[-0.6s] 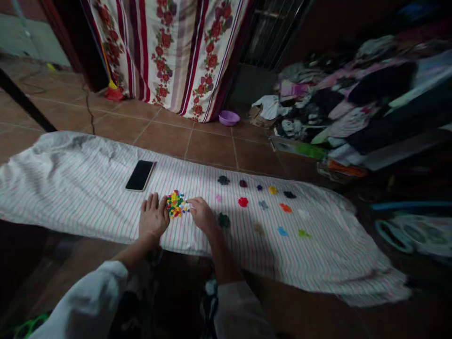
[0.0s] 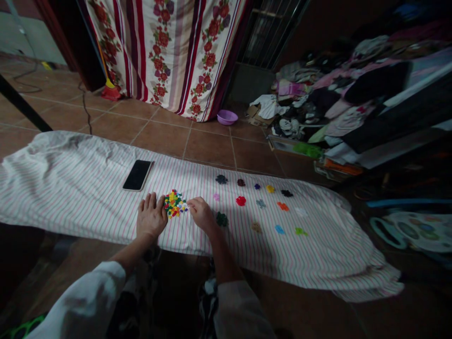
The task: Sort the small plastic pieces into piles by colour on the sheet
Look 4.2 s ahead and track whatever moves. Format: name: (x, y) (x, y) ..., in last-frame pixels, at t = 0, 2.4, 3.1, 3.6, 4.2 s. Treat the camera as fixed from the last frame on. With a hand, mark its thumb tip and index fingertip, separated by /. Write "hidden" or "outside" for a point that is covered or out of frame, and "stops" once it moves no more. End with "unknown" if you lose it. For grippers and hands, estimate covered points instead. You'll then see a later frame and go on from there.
small white plastic piece: (187, 202) (309, 224) (306, 220) hidden hidden
right hand: (192, 207)/(185, 205) (311, 224)/(311, 225) (305, 222)/(308, 221) (307, 231)/(305, 227) (295, 233)/(292, 229)

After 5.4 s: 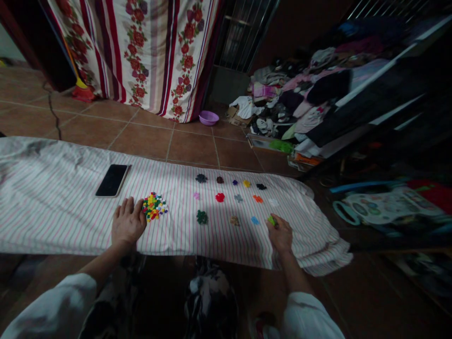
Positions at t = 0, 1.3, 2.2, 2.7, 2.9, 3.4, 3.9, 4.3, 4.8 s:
small dark green plastic piece: hidden hidden (164, 202) (169, 202) (178, 204) (206, 215) (204, 215) hidden hidden
left hand: (142, 212)/(141, 200) (140, 213)/(141, 201) (141, 210)/(140, 202) (136, 213)/(137, 203) (137, 213)/(137, 203) (143, 222)/(138, 208) (147, 232)/(139, 215) (145, 234)/(141, 216) (137, 227)/(140, 220)
right hand: (268, 220)/(269, 216) (179, 208)/(172, 205) (168, 206)/(163, 204) (172, 206)/(169, 202) (180, 209)/(176, 205) (209, 220)/(205, 216) (208, 220)/(203, 214) (210, 227)/(205, 223) (173, 227)/(165, 225)

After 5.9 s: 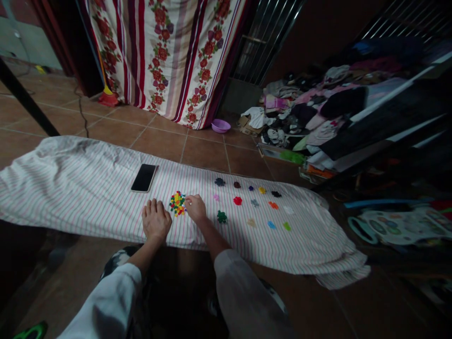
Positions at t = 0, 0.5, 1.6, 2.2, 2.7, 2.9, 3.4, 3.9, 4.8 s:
small dark green plastic piece: hidden (183, 196) (228, 210) (222, 209) hidden hidden hidden hidden hidden
right hand: (187, 202)/(184, 201) (186, 201)/(184, 199) (231, 215)/(227, 210) (223, 214)/(220, 208) (217, 216)/(215, 214) (217, 215)/(215, 216) (195, 209)/(191, 210) (182, 201)/(179, 199) (186, 206)/(184, 204)

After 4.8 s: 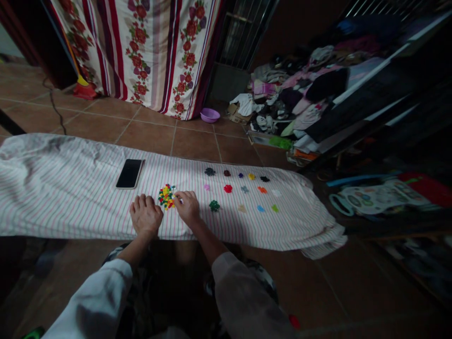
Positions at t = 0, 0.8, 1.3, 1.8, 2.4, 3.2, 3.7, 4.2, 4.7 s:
small dark green plastic piece: (174, 196) (220, 198) (215, 202) hidden hidden hidden hidden hidden hidden
right hand: (176, 198)/(174, 196) (221, 203)/(218, 199) (219, 205)/(214, 202) (209, 206)/(211, 199) (210, 206)/(208, 201) (192, 198)/(188, 196) (173, 195)/(170, 194) (170, 192)/(171, 192) (171, 191)/(171, 193)

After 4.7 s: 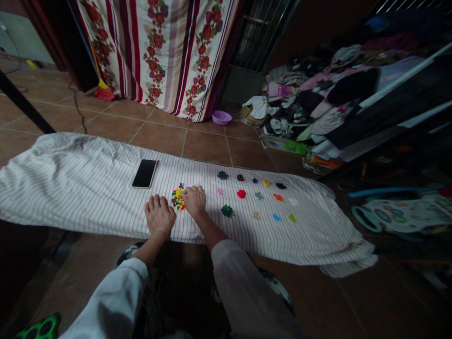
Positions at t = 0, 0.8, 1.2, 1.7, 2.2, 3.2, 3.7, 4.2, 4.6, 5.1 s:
small dark green plastic piece: (184, 193) (212, 200) (223, 204) (230, 207) hidden hidden hidden hidden hidden hidden
small dark grey plastic piece: hidden hidden hidden hidden hidden (182, 184) (182, 184) (180, 182) (182, 178) (193, 182)
right hand: (184, 193)/(184, 195) (214, 202)/(211, 200) (224, 206)/(221, 204) (234, 209)/(230, 206) (234, 209)/(229, 205) (218, 202)/(215, 198) (185, 186)/(180, 183) (182, 183)/(178, 184) (184, 180)/(181, 177) (196, 182)/(196, 180)

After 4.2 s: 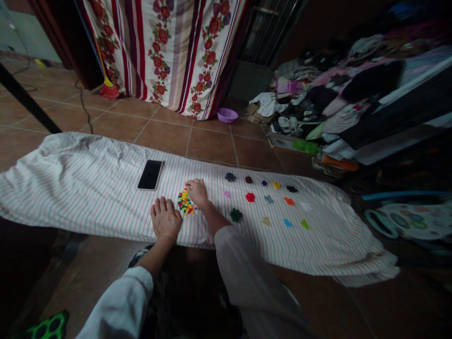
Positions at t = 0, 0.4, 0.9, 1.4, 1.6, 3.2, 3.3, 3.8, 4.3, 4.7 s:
small dark grey plastic piece: (186, 185) (188, 181) (200, 185) (226, 194) (240, 197) hidden (233, 182) (230, 181) hidden hidden
right hand: (188, 186)/(184, 186) (190, 182)/(187, 180) (203, 185)/(203, 183) (230, 195)/(229, 193) (243, 199)/(242, 196) unknown

